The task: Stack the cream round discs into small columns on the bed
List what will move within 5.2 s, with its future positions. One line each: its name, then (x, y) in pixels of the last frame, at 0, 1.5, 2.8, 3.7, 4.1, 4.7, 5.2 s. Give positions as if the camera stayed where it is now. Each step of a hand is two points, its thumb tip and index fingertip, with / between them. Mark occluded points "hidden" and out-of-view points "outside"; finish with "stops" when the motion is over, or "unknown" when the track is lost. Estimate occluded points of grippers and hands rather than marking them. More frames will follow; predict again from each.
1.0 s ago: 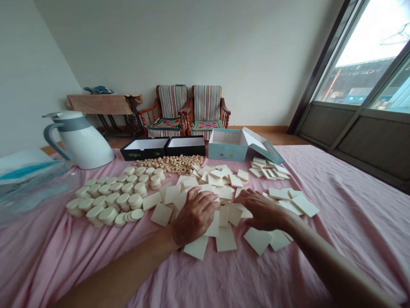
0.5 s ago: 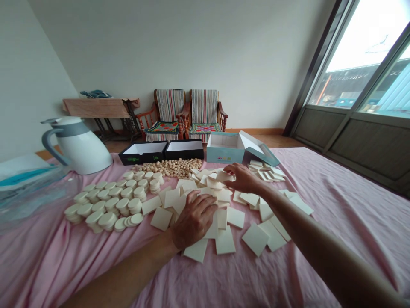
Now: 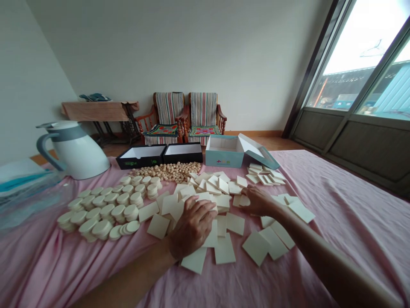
cream round disc: (244, 201) hidden (122, 245) (117, 233) (121, 245) hidden hidden
left hand: (211, 219)/(220, 214) (160, 208)/(167, 204) (124, 238)/(130, 229) (117, 235)/(116, 231) (125, 238)/(134, 225) (134, 233)/(132, 234) (133, 233)/(134, 226)
right hand: (239, 208)/(242, 199) (233, 194)/(231, 196) (231, 197)/(229, 198) (231, 199)/(229, 199) stops

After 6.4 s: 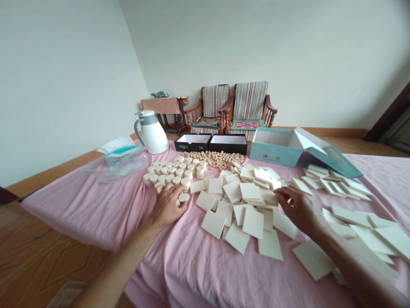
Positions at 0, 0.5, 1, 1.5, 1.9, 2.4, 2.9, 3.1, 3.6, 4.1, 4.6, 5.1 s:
cream round disc: (184, 198) (175, 190) (175, 194) (175, 202) (175, 204) (181, 193) stops
cream round disc: (179, 203) (172, 197) (173, 200) (172, 204) (172, 199) (172, 194) stops
left hand: (185, 200)/(188, 192) (176, 193)/(176, 188) (176, 194)/(175, 192) (176, 199)/(171, 201) (176, 206)/(174, 204) (173, 199)/(174, 194) (151, 198)/(152, 194) (141, 197)/(129, 200) unknown

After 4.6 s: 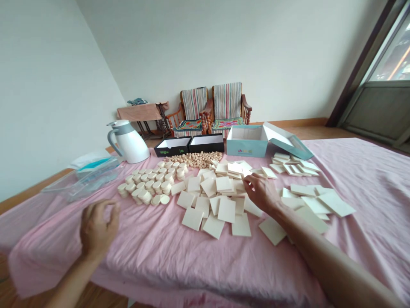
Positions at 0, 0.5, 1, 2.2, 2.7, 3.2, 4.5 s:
left hand: (119, 209)/(115, 207) (238, 301)/(247, 254) (234, 270)/(237, 247) (227, 211)/(229, 191) (227, 211)/(227, 195) (223, 205)/(226, 195) (222, 204)/(227, 196)
right hand: (246, 182)/(244, 186) (249, 181)/(245, 185) (273, 178)/(263, 167) (263, 159)/(264, 154) (264, 161)/(273, 155) (265, 169)/(266, 161) (286, 168)/(280, 162)

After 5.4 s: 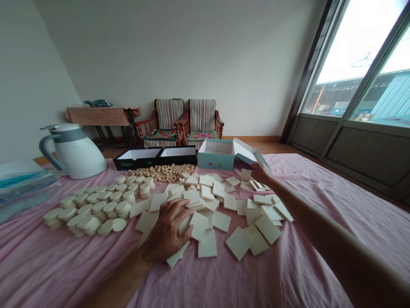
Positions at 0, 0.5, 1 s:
cream square tile: (236, 171) (235, 169) (234, 180)

